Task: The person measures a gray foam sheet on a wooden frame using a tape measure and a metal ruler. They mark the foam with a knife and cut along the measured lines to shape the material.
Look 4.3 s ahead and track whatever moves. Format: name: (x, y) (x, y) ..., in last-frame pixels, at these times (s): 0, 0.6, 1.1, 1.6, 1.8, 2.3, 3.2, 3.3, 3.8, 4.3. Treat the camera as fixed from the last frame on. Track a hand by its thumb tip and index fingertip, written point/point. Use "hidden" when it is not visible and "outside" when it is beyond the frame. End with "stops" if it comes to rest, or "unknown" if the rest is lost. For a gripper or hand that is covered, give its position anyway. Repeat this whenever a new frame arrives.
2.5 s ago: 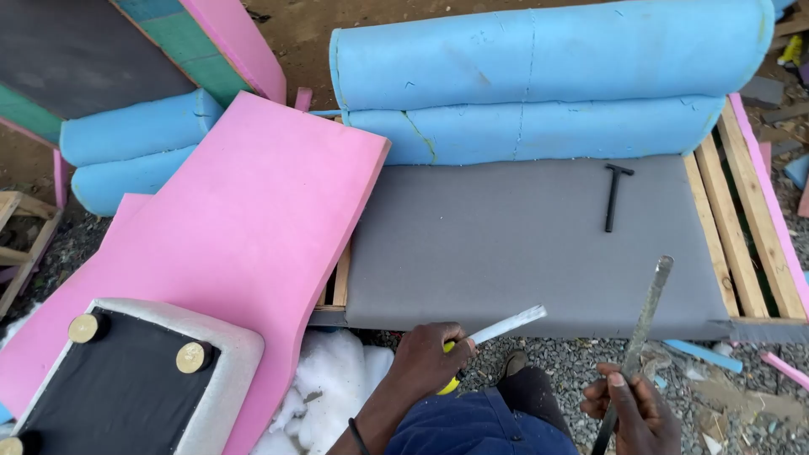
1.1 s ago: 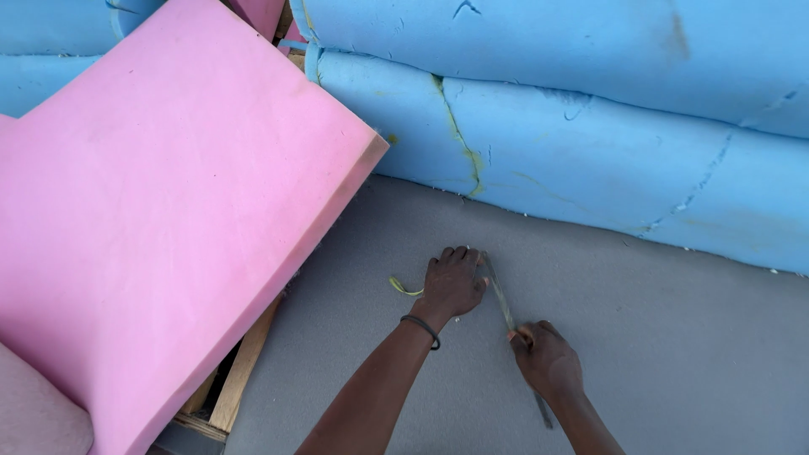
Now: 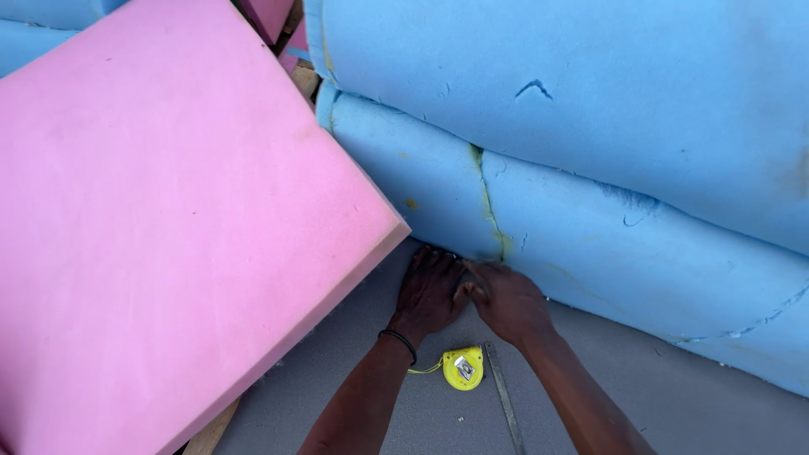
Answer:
left hand: (476, 279)/(474, 256) (486, 161)/(475, 147) (475, 161)/(480, 138) (479, 162)/(478, 145) (477, 164)/(477, 142) (478, 168)/(479, 131) (472, 154)/(477, 136) (473, 153)/(478, 137) (481, 145)/(482, 138) (474, 145)/(481, 148)
right hand: (468, 282)/(466, 264) (500, 183)/(503, 155) (492, 188)/(493, 172) (492, 190)/(494, 150) (490, 192)/(497, 143) (494, 191)/(498, 139) (493, 189)/(506, 141) (494, 190)/(503, 144) stops

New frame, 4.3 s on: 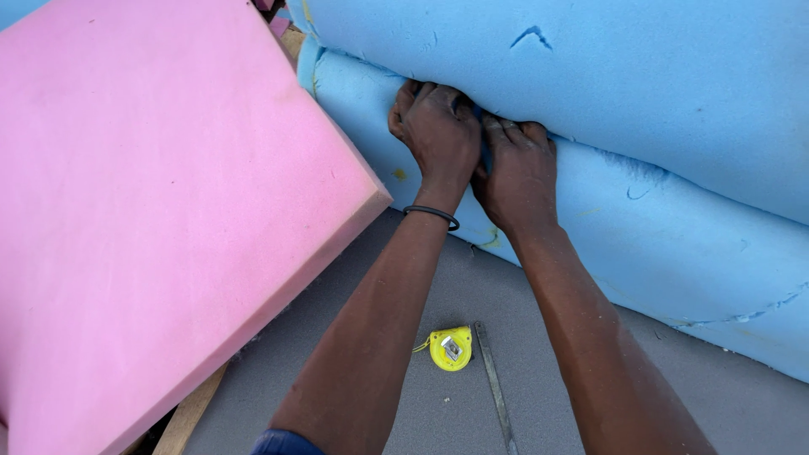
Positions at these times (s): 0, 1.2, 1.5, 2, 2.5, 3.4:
yellow tape measure: (450, 348) (450, 348) (450, 348) (450, 348) (450, 348) (452, 427)
thin metal blade: (496, 389) (496, 389) (496, 389) (496, 389) (496, 389) outside
left hand: (457, 113)/(465, 117) (454, 110)/(459, 114) (460, 105)/(466, 104) (460, 115)/(465, 100) (467, 163)/(475, 121) (462, 443)/(451, 400)
right hand: (476, 161)/(484, 113) (487, 139)/(483, 132) (484, 135)/(482, 134) (474, 167)/(482, 126) (506, 211)/(513, 174) outside

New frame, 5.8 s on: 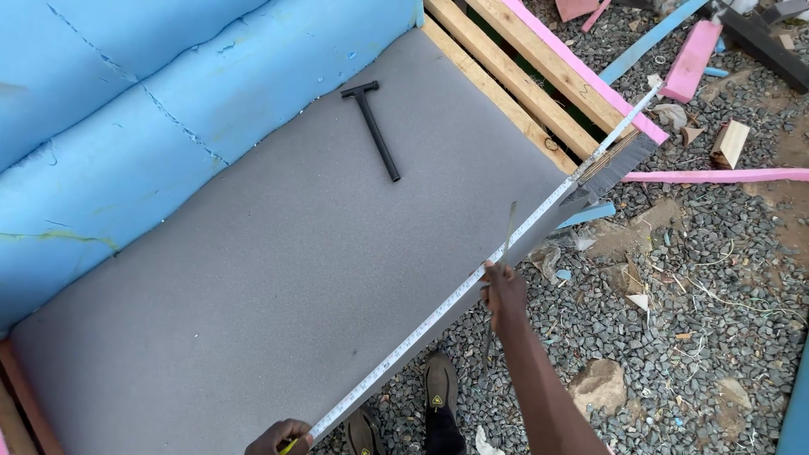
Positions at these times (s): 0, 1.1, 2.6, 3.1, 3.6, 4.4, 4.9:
yellow tape measure: (291, 444) (277, 430) (280, 423) (303, 401) (321, 390) stops
thin metal blade: (501, 278) (472, 350) (474, 343) (457, 352) (434, 379) (347, 347) (352, 348)
left hand: (311, 432)/(317, 433) (292, 418)/(297, 416) (294, 415)/(297, 410) (317, 395)/(312, 394) (335, 384)/(328, 384) (336, 382)/(328, 385) (330, 381)/(326, 385)
right hand: (488, 265)/(485, 271) (458, 337)/(456, 335) (463, 336)/(457, 339) (459, 355)/(456, 362) (439, 386)/(440, 374) (349, 350)/(350, 339) (355, 355)/(349, 345)

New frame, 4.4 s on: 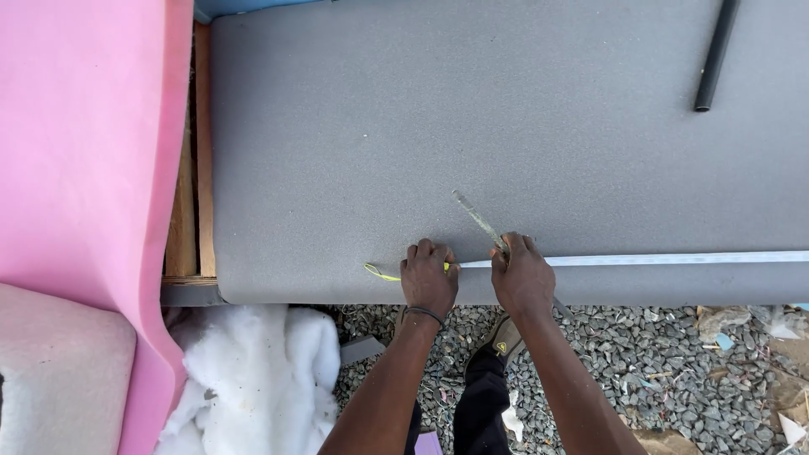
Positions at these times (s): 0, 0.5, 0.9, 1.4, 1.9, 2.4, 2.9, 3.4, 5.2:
yellow tape measure: (444, 267) (439, 264) (431, 255) (460, 234) (464, 224) (468, 224) (468, 224) (468, 224) hidden
thin metal blade: (503, 248) (500, 251) (512, 240) (508, 205) (486, 212) (486, 212) (486, 212) (486, 212) hidden
white upholstered ottoman: (61, 373) (61, 373) (61, 373) (61, 373) (61, 373) (61, 373) (61, 373) outside outside
left hand: (458, 268)/(450, 266) (451, 263)/(447, 263) (444, 255)/(441, 254) (455, 214)/(448, 208) (400, 255)/(399, 243) (300, 294)/(306, 285) (250, 322)/(259, 321) (23, 353)/outside outside
right hand: (499, 251)/(504, 241) (493, 259)/(492, 244) (512, 251)/(512, 237) (506, 216)/(516, 201) (452, 245)/(476, 205) (377, 318)/(393, 272) (387, 309)/(399, 266) (277, 304)/(283, 260) outside

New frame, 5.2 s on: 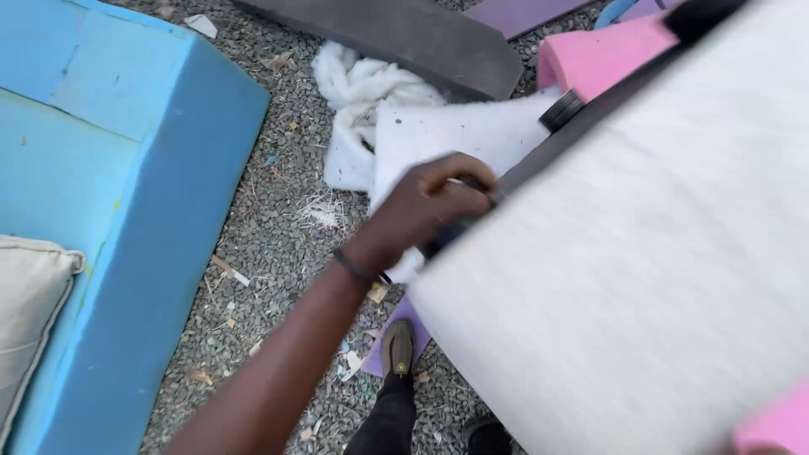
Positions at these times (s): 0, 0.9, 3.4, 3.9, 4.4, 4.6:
white upholstered ottoman: (632, 253) (408, 108) hidden hidden hidden hidden
large pink foam sheet: (607, 61) (607, 61) outside outside outside (807, 117)
left hand: (488, 205)/(497, 181) (406, 210)/(365, 170) outside unknown
right hand: (568, 426)/(597, 387) (583, 354)/(616, 365) unknown

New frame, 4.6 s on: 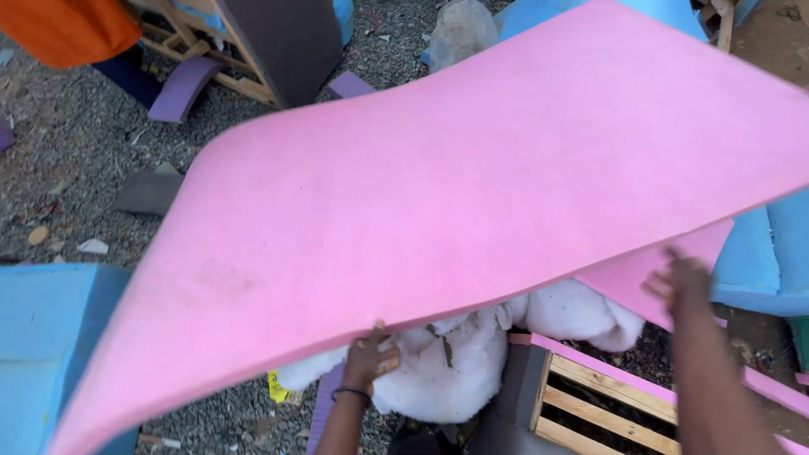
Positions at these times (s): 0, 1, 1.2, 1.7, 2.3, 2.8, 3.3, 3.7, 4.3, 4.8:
large pink foam sheet: (423, 209) (486, 268) (486, 268) (486, 268) hidden hidden hidden hidden hidden hidden
left hand: (381, 321)/(384, 327) outside outside outside outside outside outside outside outside outside
right hand: (664, 247)/(676, 255) outside outside outside outside outside outside outside outside outside

